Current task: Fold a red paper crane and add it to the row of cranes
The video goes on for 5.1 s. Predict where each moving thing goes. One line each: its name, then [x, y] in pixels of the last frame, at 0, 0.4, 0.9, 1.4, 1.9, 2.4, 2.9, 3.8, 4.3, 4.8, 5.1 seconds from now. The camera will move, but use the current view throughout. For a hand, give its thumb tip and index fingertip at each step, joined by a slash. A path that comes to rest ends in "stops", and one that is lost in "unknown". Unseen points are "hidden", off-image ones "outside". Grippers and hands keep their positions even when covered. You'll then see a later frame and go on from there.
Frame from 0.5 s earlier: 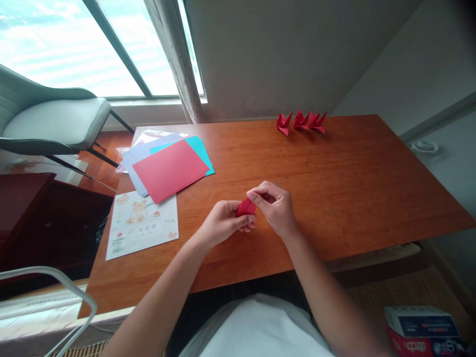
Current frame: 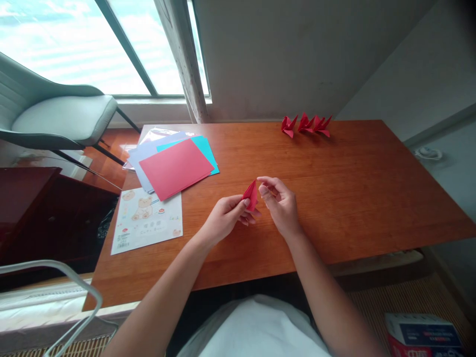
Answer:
red origami paper crane: [251, 196] [252, 197] [253, 192] [249, 194] [250, 195] [253, 193] [246, 192] [242, 193] [241, 193] [242, 192] [243, 196]
left hand: [255, 201]/[258, 210] [254, 200]/[260, 206] [248, 201]/[254, 190] [255, 202]/[258, 203] [254, 205]/[258, 196] [252, 204]/[254, 185] [244, 193]/[247, 194] [246, 198]/[245, 191] [243, 200]/[244, 193] [248, 198]/[245, 191] [248, 198]/[248, 196]
right hand: [260, 188]/[257, 183] [250, 196]/[251, 202] [252, 194]/[254, 188] [254, 192]/[251, 189] [255, 193]/[251, 189] [259, 193]/[258, 179] [255, 196]/[248, 198] [249, 202]/[245, 200] [248, 204]/[242, 202] [248, 202]/[241, 200] [251, 201]/[246, 199]

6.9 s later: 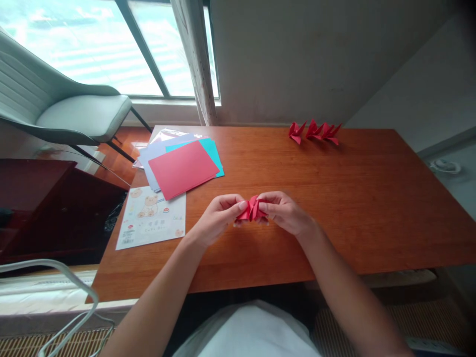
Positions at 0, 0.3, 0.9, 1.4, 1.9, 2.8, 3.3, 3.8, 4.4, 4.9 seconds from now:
red origami paper crane: [252, 210] [251, 200] [252, 196] [252, 197] [252, 194] [252, 193] [253, 191] [252, 195] [252, 199] [253, 199]
left hand: [250, 202]/[244, 216] [244, 198]/[239, 212] [242, 199]/[238, 209] [252, 200]/[252, 200] [248, 196]/[247, 197] [239, 191]/[238, 196] [239, 191]/[237, 194] [248, 196]/[245, 200] [250, 199]/[248, 204] [247, 197]/[244, 205]
right hand: [257, 206]/[255, 214] [262, 195]/[264, 204] [270, 190]/[266, 203] [261, 189]/[261, 187] [267, 185]/[264, 181] [267, 185]/[266, 186] [271, 183]/[269, 182] [269, 184]/[268, 184] [256, 195]/[257, 196] [262, 193]/[261, 193]

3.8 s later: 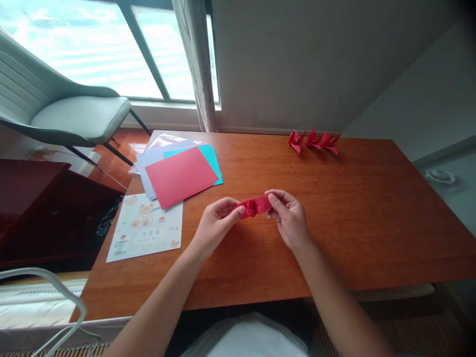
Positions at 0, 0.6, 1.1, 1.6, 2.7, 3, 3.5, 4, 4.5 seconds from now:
left hand: [247, 208]/[244, 212] [250, 210]/[247, 216] [247, 208]/[244, 217] [252, 212]/[249, 214] [247, 210]/[242, 217] stops
right hand: [269, 195]/[268, 194] [256, 207]/[256, 207] [262, 205]/[261, 204] [255, 207]/[257, 201] [266, 202]/[265, 198] [266, 203]/[266, 198] [266, 204]/[267, 201] stops

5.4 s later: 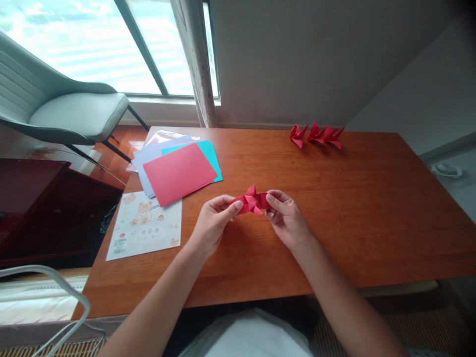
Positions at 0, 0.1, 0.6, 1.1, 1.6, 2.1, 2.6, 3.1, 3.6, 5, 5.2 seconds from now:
left hand: [244, 202]/[241, 208] [243, 203]/[240, 208] [241, 199]/[238, 206] [240, 200]/[236, 209] [237, 200]/[233, 196] [236, 198]/[238, 193] [236, 199]/[235, 196] [241, 202]/[239, 203] [247, 206]/[245, 206] [245, 206]/[240, 205] [245, 209]/[245, 211]
right hand: [267, 196]/[269, 193] [266, 197]/[269, 194] [267, 194]/[264, 200] [273, 193]/[268, 199] [271, 191]/[271, 190] [275, 191]/[276, 189] [270, 192]/[271, 193] [259, 206]/[259, 196] [252, 213]/[253, 201] [259, 206]/[258, 204] [265, 204]/[264, 207]

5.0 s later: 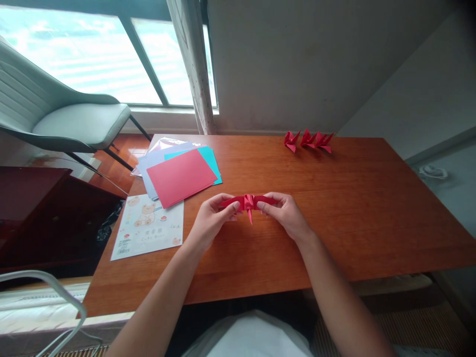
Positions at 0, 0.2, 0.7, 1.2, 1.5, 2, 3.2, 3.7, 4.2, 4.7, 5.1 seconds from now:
red origami paper crane: [249, 203] [253, 205] [249, 200] [248, 195] [246, 192] [249, 195] [248, 197] [254, 203] [260, 206] stops
left hand: [244, 204]/[239, 204] [244, 207]/[243, 209] [237, 203]/[237, 209] [233, 196]/[230, 193] [228, 192]/[229, 192] [233, 196]/[233, 194] [231, 195]/[229, 192] [241, 201]/[240, 199] [255, 217]/[253, 214] [248, 215]/[247, 214] [250, 219]/[247, 217]
right hand: [256, 204]/[256, 203] [261, 202]/[261, 205] [267, 192]/[262, 200] [267, 191]/[266, 190] [268, 190]/[269, 188] [269, 189]/[270, 188] [266, 193]/[266, 190] [265, 195]/[265, 191] [260, 199]/[260, 194] [269, 192]/[267, 192] [277, 189]/[274, 189]

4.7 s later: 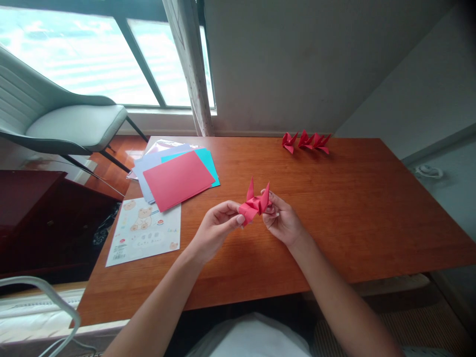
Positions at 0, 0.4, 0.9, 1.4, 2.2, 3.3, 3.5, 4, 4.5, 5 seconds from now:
red origami paper crane: [255, 204] [258, 206] [259, 210] [241, 203] [242, 206] [241, 205] [241, 205] [244, 207] stops
left hand: [246, 218]/[244, 217] [248, 223]/[245, 220] [247, 232]/[244, 225] [225, 200]/[223, 189] [229, 204]/[233, 199] [241, 209]/[236, 206] [240, 209]/[238, 207] [232, 208]/[237, 208] [235, 207]/[238, 208] [233, 208]/[234, 211]
right hand: [267, 194]/[265, 194] [275, 192]/[272, 191] [275, 194]/[272, 192] [263, 196]/[264, 194] [268, 198]/[264, 200] [265, 198]/[262, 201] [264, 198]/[261, 201] [264, 198]/[261, 202] [262, 200]/[259, 202] [251, 211]/[245, 206]

